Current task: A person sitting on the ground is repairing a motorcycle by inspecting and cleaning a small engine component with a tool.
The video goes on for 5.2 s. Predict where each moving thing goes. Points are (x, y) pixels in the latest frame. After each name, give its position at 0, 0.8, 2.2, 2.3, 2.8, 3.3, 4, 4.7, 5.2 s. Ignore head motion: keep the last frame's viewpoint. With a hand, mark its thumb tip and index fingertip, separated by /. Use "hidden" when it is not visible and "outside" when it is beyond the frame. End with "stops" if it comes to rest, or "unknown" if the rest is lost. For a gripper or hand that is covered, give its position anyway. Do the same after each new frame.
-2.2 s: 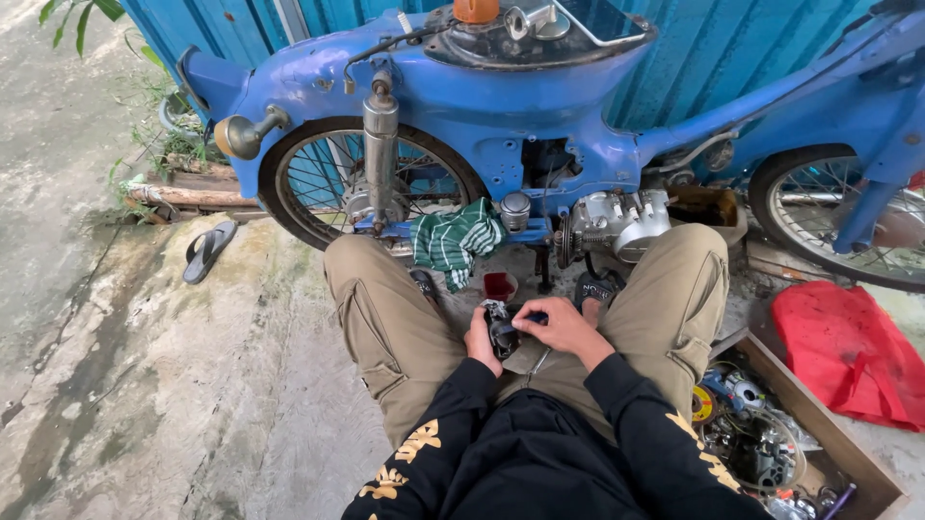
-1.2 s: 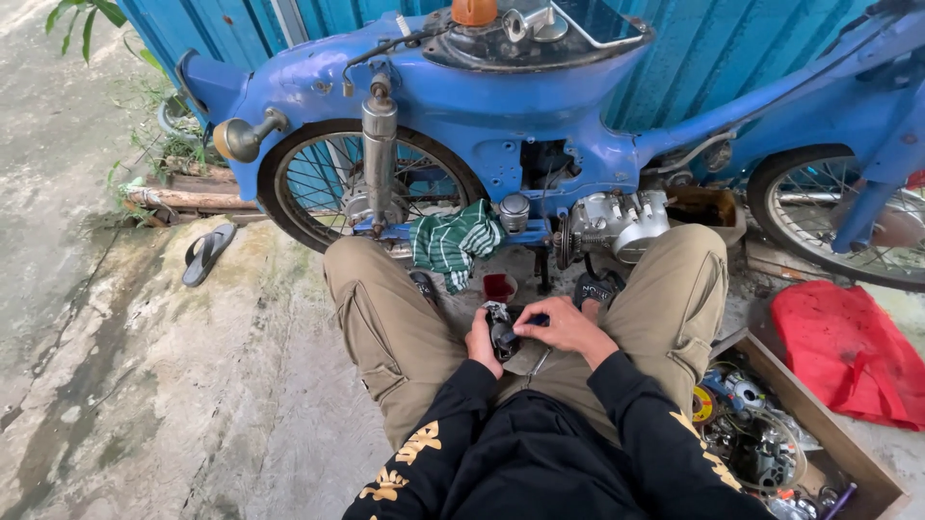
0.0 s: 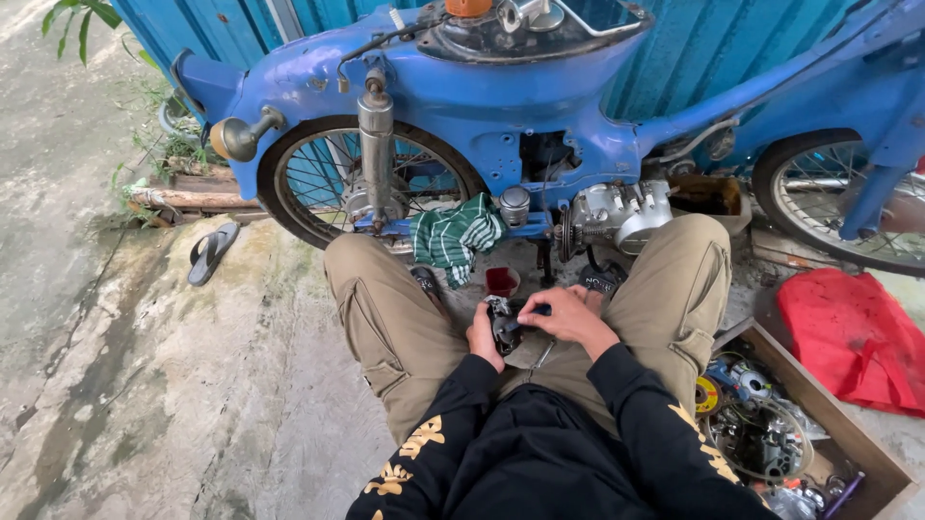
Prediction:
small metal carburetor: (503, 325) (502, 320) (502, 317) (505, 312) (504, 306) (499, 312) (507, 308) (507, 294) (486, 294)
small dark-handled brush: (530, 313) (531, 305) (536, 304) (534, 300) (533, 299) (529, 308) (536, 299) (540, 289) (523, 294)
left hand: (489, 296)/(498, 307) (491, 290)/(499, 303) (486, 282)/(506, 295) (490, 280)/(508, 291) (491, 281)/(503, 291) (489, 289)/(500, 294) (498, 292)/(506, 293) (532, 309)/(501, 287) (512, 302)/(463, 287)
right hand: (523, 323)/(525, 318) (524, 315)/(527, 308) (530, 307)/(530, 303) (532, 306)/(530, 300) (529, 304)/(525, 302) (526, 314)/(522, 309) (531, 302)/(530, 298) (533, 289)/(529, 287) (526, 298)/(524, 295)

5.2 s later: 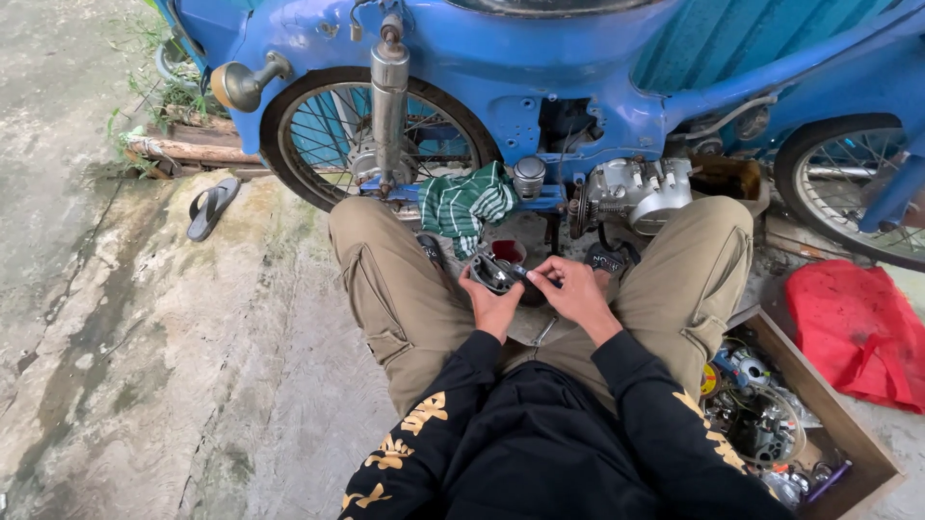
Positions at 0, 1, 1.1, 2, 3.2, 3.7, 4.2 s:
left hand: (520, 282)/(469, 264) (501, 274)/(466, 268) (497, 274)/(462, 271) (499, 274)/(464, 273) (499, 279)/(459, 271) (500, 280)/(459, 268) (517, 267)/(506, 269)

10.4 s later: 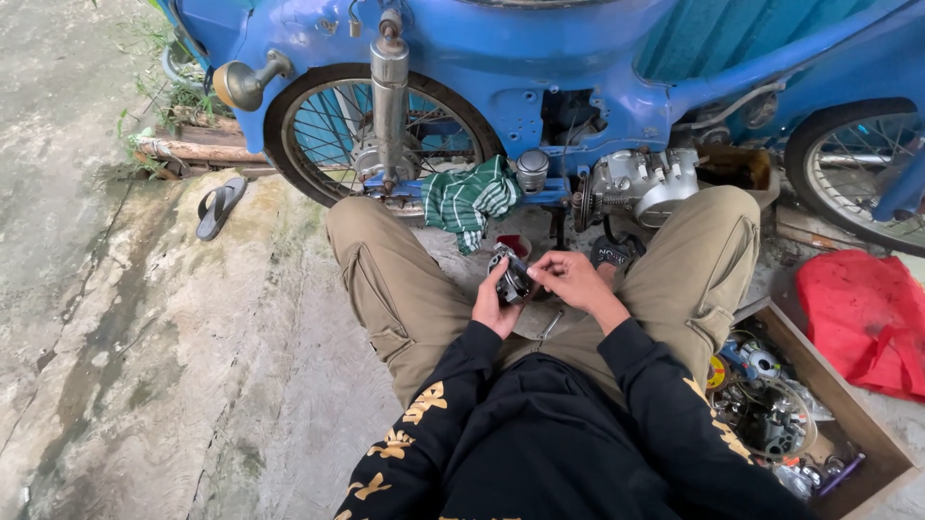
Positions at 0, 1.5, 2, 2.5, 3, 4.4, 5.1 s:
left hand: (506, 256)/(513, 262) (546, 280)/(526, 259) (532, 266)/(520, 258) (524, 268)/(511, 260) (537, 282)/(517, 265) (537, 276)/(524, 266) (536, 272)/(529, 270)

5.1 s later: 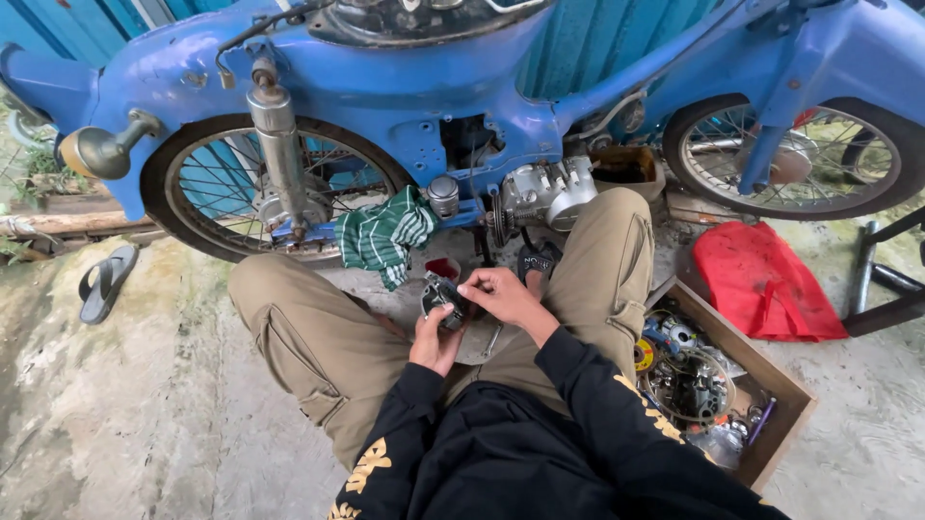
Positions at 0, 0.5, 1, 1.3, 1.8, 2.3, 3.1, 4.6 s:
small metal carburetor: (442, 300) (430, 302) (430, 304) (426, 307) (429, 301) (437, 302) (432, 307) (431, 324)
small dark-handled brush: (465, 290) (458, 298) (456, 297) (457, 305) (457, 296) (459, 293) (459, 301) (452, 319)
left hand: (450, 298)/(445, 297) (437, 293)/(431, 291) (436, 297)/(431, 294) (431, 297)/(430, 295) (435, 293)/(431, 292) (438, 299)/(437, 295) (424, 290)/(433, 295) (416, 296)/(426, 300)
right hand: (462, 289)/(461, 290) (457, 300)/(457, 298) (453, 299)/(453, 300) (457, 308)/(457, 308) (455, 300)/(456, 301) (458, 295)/(456, 297) (451, 304)/(448, 303) (449, 324)/(446, 320)

